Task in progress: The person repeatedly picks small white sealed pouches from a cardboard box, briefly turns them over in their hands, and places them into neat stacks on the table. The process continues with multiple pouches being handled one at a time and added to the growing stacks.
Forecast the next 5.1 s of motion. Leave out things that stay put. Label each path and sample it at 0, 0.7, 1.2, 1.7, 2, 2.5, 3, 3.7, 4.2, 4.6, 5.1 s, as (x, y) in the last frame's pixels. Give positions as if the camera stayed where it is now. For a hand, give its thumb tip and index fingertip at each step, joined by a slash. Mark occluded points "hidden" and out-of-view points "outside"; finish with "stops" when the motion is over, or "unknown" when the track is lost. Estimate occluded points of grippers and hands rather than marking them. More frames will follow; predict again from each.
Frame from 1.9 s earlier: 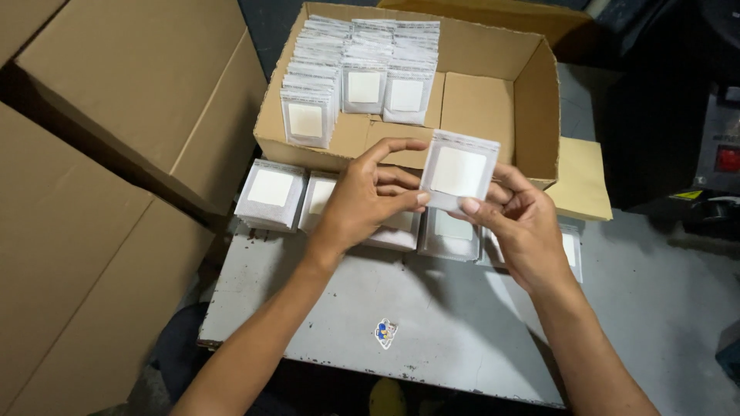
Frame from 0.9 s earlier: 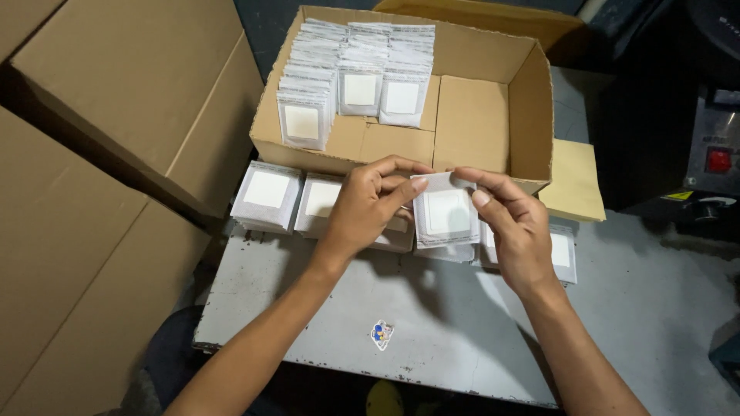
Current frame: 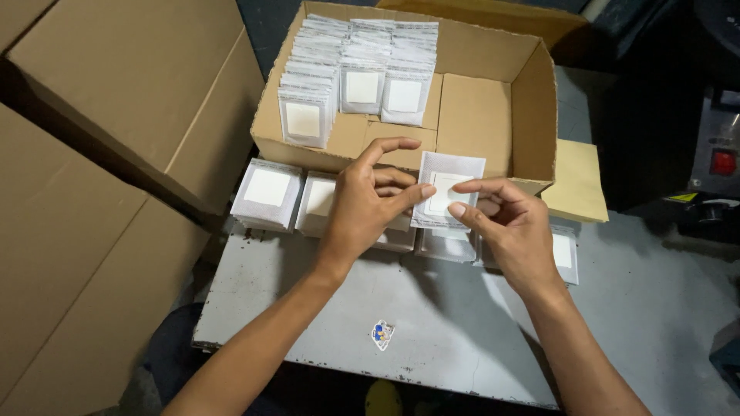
white sealed pouch: (449, 191) (433, 214) (434, 191) (453, 189) (450, 188) (452, 186) (446, 218) (460, 196) (501, 164) (548, 193) (519, 239)
left hand: (431, 190)/(416, 144) (428, 198)/(419, 141) (426, 184)/(401, 129) (433, 210)/(414, 135) (433, 193)/(415, 136) (435, 218)/(421, 140) (431, 190)/(432, 195) (439, 209)/(433, 187) (438, 218)/(442, 175) (446, 229)/(455, 204) (456, 240)/(456, 223)
right hand: (455, 212)/(460, 190) (449, 210)/(445, 210) (463, 197)/(462, 195) (472, 193)/(472, 191) (453, 198)/(459, 186) (457, 203)/(468, 176) (468, 189)/(463, 193) (480, 189)/(480, 187) (514, 176)/(521, 159) (568, 199)/(573, 200) (535, 243)/(538, 223)

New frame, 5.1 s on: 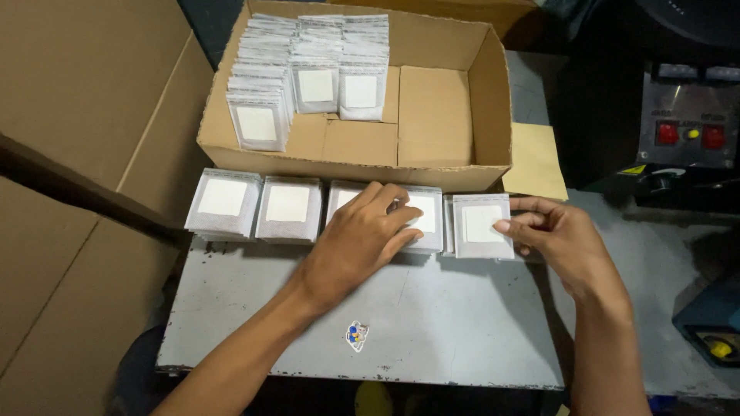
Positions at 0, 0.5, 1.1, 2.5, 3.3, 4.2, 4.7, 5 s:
white sealed pouch: (482, 225) (474, 222) (472, 224) (464, 228) stops
white sealed pouch: (361, 92) (361, 92) (361, 92) (361, 92) (361, 92) (357, 94) (379, 73) (372, 115)
left hand: (417, 233)/(415, 216) (417, 237)/(417, 223) (417, 237)/(417, 223) (415, 219)/(416, 204) (282, 127)/(286, 130) (259, 139)/(269, 118) (277, 136)/(278, 117) (343, 158)/(327, 120)
right hand: (497, 228)/(499, 207) (489, 225)/(500, 205) (488, 225)/(502, 204) (472, 240)/(474, 216) (477, 187)/(483, 178) (350, 100)/(381, 91) (382, 82)/(400, 79) (381, 128)/(391, 118)

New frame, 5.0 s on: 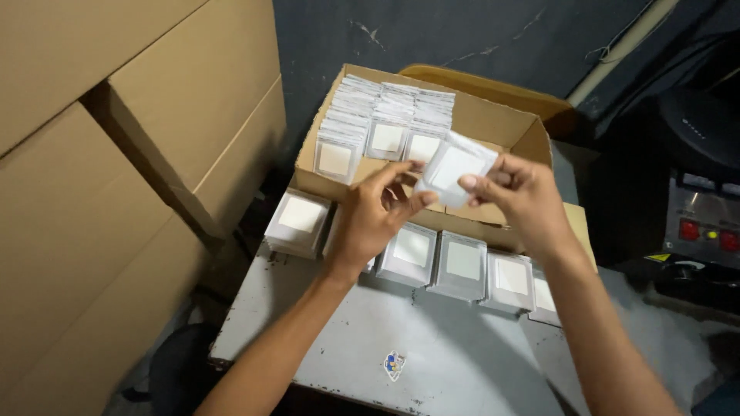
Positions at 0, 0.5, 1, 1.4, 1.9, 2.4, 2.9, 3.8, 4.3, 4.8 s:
white sealed pouch: (456, 170) (488, 215) (478, 240) (474, 251) (480, 240) (467, 234) (463, 237) (479, 209) (491, 218) (486, 221)
left hand: (443, 199)/(428, 168) (464, 231)/(458, 204) (467, 227)/(463, 221) (470, 228)/(467, 231) (472, 224)/(465, 227) (453, 206)/(454, 216) (450, 204)/(454, 218) (469, 232)/(463, 218) (485, 250)/(470, 224) (478, 246)/(470, 238)
right hand: (463, 181)/(469, 175) (498, 218)/(503, 218) (483, 230)/(483, 228) (481, 234)/(480, 230) (495, 224)/(491, 226) (466, 247)/(470, 237) (465, 248)/(467, 239) (498, 218)/(486, 220) (505, 216)/(496, 223) (498, 220)/(493, 220)

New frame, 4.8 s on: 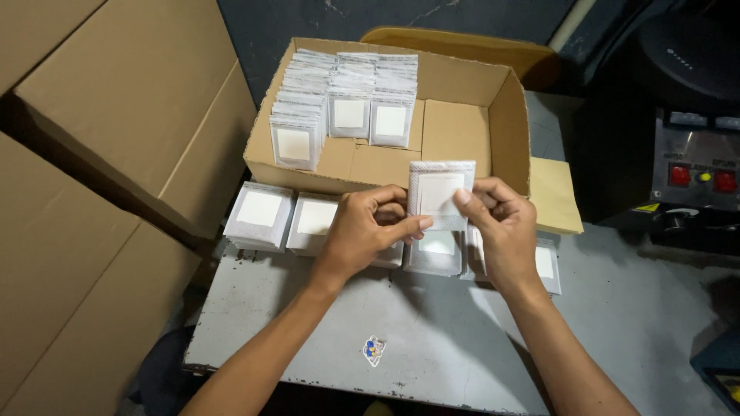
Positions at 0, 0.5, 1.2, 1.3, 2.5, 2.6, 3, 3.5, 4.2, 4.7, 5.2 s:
white sealed pouch: (439, 195) (434, 220) (431, 227) (431, 227) (424, 209) (423, 210) (415, 201) (425, 195) (436, 196) (434, 198) (432, 192)
left hand: (431, 224)/(424, 215) (415, 201)/(415, 181) (419, 201)/(420, 203) (418, 203)/(420, 204) (420, 219)/(399, 162) (417, 218)/(396, 162) (411, 204)/(387, 156) (421, 216)/(396, 157) (423, 225)/(417, 190) (421, 205)/(417, 205) (421, 214)/(417, 194)
right hand: (456, 192)/(452, 192) (432, 230)/(442, 218) (438, 207)/(457, 167) (437, 207)/(456, 167) (446, 192)/(450, 185) (449, 194)/(454, 188) (447, 200)/(461, 179) (448, 197)/(468, 163) (437, 203)/(444, 186) (431, 207)/(439, 187) (441, 199)/(448, 175)

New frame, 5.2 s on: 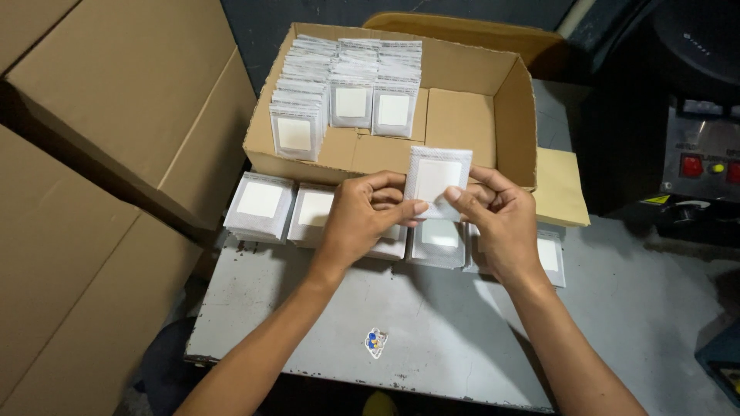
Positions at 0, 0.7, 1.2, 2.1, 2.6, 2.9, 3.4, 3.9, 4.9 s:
white sealed pouch: (437, 184) (442, 177) (443, 186) (470, 207) (533, 216) (515, 234) stops
left hand: (426, 207)/(421, 186) (424, 205)/(420, 188) (422, 218)/(422, 197) (438, 214)/(436, 208) (446, 238)/(448, 224) (450, 242)/(451, 227) stops
right hand: (447, 191)/(454, 167) (459, 182)/(463, 165) (467, 183)/(475, 168) (483, 217)/(489, 191) (543, 219)/(537, 184) (526, 231)/(513, 233) (518, 240)/(510, 231) (517, 241)/(509, 229) (507, 275)/(492, 232)

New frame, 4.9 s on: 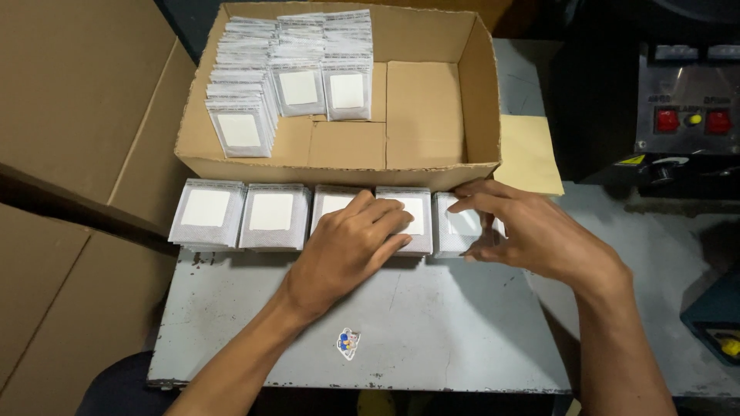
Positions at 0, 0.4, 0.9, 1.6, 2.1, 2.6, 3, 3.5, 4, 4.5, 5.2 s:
left hand: (405, 237)/(402, 223) (405, 237)/(402, 224) (405, 237)/(400, 225) (406, 235)/(402, 218) (369, 214)/(383, 193) (373, 218)/(383, 208) (371, 214)/(384, 204) (364, 198)/(369, 185) (361, 196)/(365, 190) (294, 160)/(294, 143) (249, 146)/(249, 131)
right hand: (473, 261)/(453, 216) (473, 260)/(450, 216) (469, 259)/(448, 220) (457, 261)/(448, 207) (438, 256)/(429, 216) (435, 265)/(423, 212) (435, 261)/(423, 215) (391, 265)/(391, 226) (395, 252)/(384, 230) (443, 159)/(446, 152) (345, 110)/(339, 64)

